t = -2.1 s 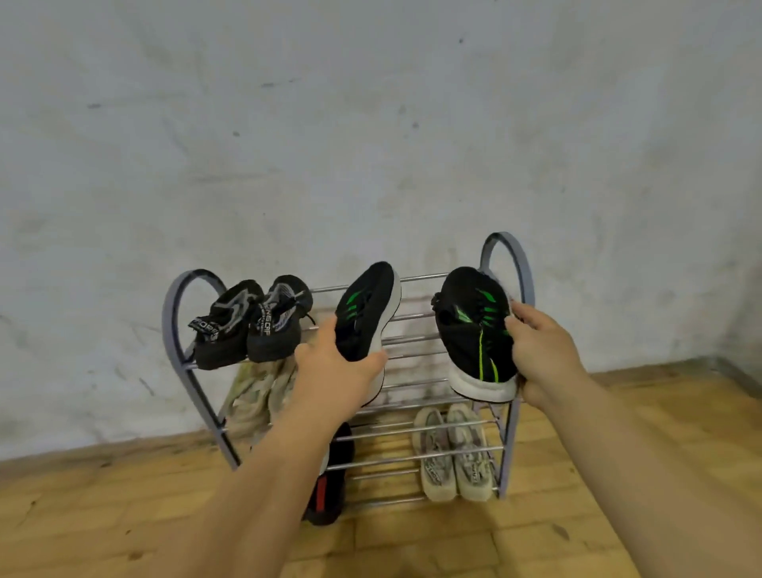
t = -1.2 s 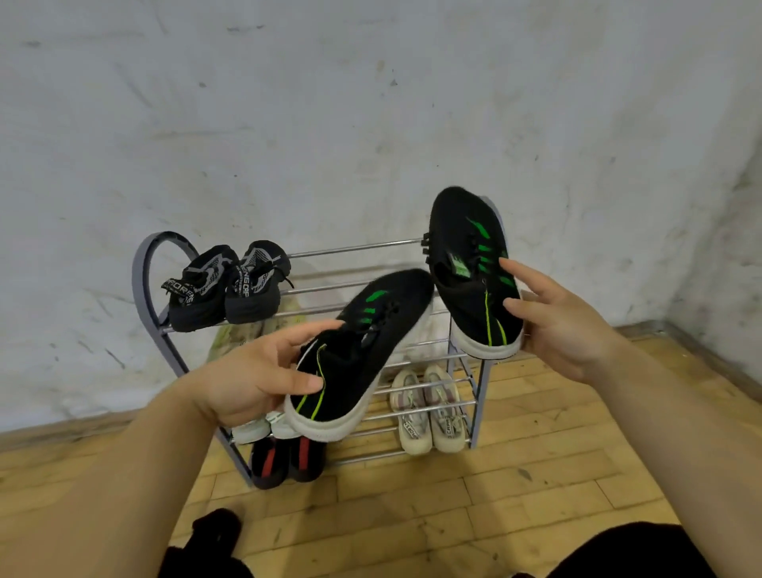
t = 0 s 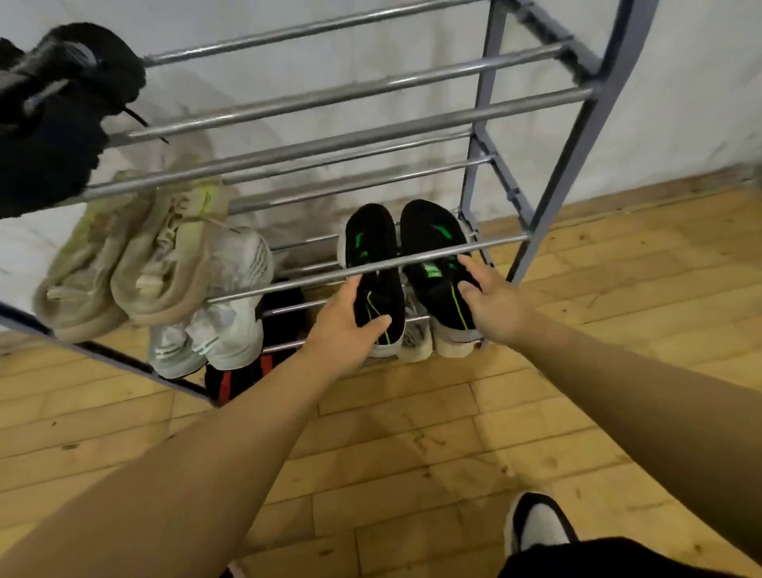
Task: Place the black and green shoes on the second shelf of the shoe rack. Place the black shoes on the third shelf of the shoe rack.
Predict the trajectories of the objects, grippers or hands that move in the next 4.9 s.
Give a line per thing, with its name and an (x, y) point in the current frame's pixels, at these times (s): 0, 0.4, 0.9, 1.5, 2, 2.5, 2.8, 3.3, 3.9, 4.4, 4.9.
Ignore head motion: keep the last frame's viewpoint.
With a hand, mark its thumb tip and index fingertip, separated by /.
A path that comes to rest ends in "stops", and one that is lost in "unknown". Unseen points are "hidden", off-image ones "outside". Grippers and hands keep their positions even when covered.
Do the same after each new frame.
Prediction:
black and green sneaker: (373, 277) (372, 279) (395, 260) (410, 306) stops
black and green sneaker: (439, 269) (437, 266) (446, 247) (425, 210) stops
black shoe with orange marks: hidden hidden hidden hidden hidden outside outside (93, 570) (114, 528) outside (374, 409)
left hand: (390, 316)/(359, 269) (401, 354)/(368, 276) (431, 326)/(387, 264) (411, 359)/(382, 283) outside outside outside outside outside outside unknown
right hand: (457, 283)/(457, 256) (435, 333)/(445, 272) (447, 307)/(456, 257) (452, 347)/(451, 298) outside/(4, 375) outside outside (121, 549)/(97, 495) (147, 538)/(129, 479) outside (341, 435)/(368, 294)

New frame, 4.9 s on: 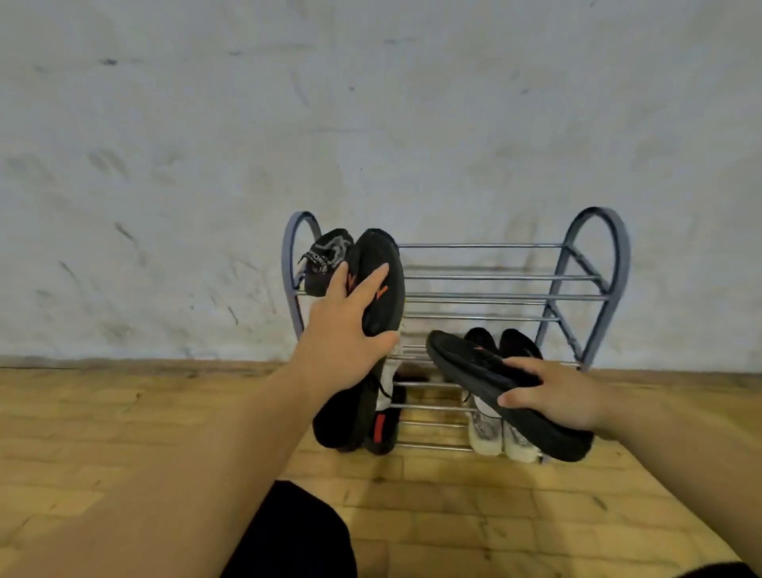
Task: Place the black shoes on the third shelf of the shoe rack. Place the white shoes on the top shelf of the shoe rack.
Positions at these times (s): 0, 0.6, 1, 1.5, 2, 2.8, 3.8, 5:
black shoe with orange marks: (361, 340) (432, 324) (441, 315) (584, 333) (577, 347) (544, 327) stops
black shoe with orange marks: (506, 393) (491, 323) (493, 318) (520, 328) (508, 324) (501, 322) (499, 332) (499, 332)
left hand: (399, 332)/(383, 261) (459, 332)/(448, 275) (468, 315)/(439, 263) (553, 339)/(521, 275) (513, 362)/(500, 321) (504, 360)/(491, 333) (311, 399)/(298, 367) (172, 552)/(119, 482)
right hand: (494, 396)/(501, 356) (477, 324)/(504, 318) (482, 363)/(493, 325) (636, 391)/(602, 324) (588, 370)/(583, 339) (544, 369)/(556, 338) (337, 393)/(341, 364) (139, 470)/(149, 429)

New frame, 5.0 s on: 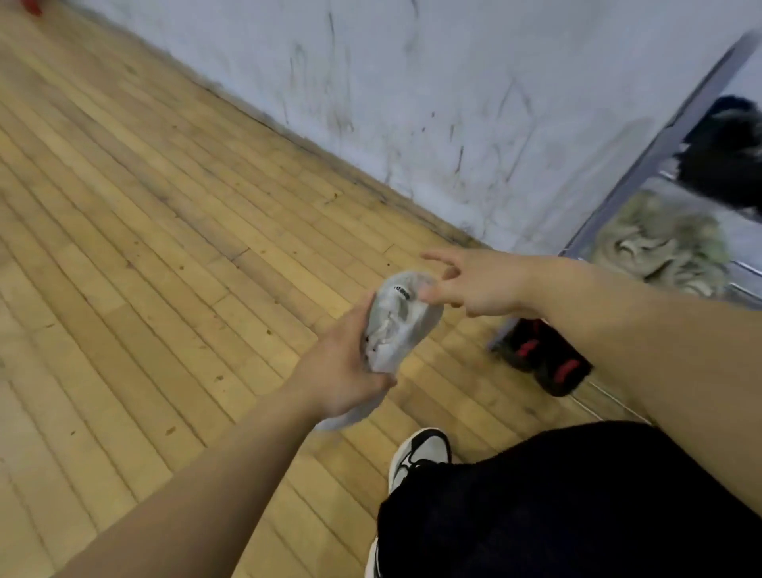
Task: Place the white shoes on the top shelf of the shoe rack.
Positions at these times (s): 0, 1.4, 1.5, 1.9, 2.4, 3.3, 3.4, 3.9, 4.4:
white sneaker: (379, 348) outside outside outside outside outside outside outside outside
left hand: (399, 379)/(370, 284) outside outside outside unknown
right hand: (411, 291)/(414, 249) outside outside outside unknown

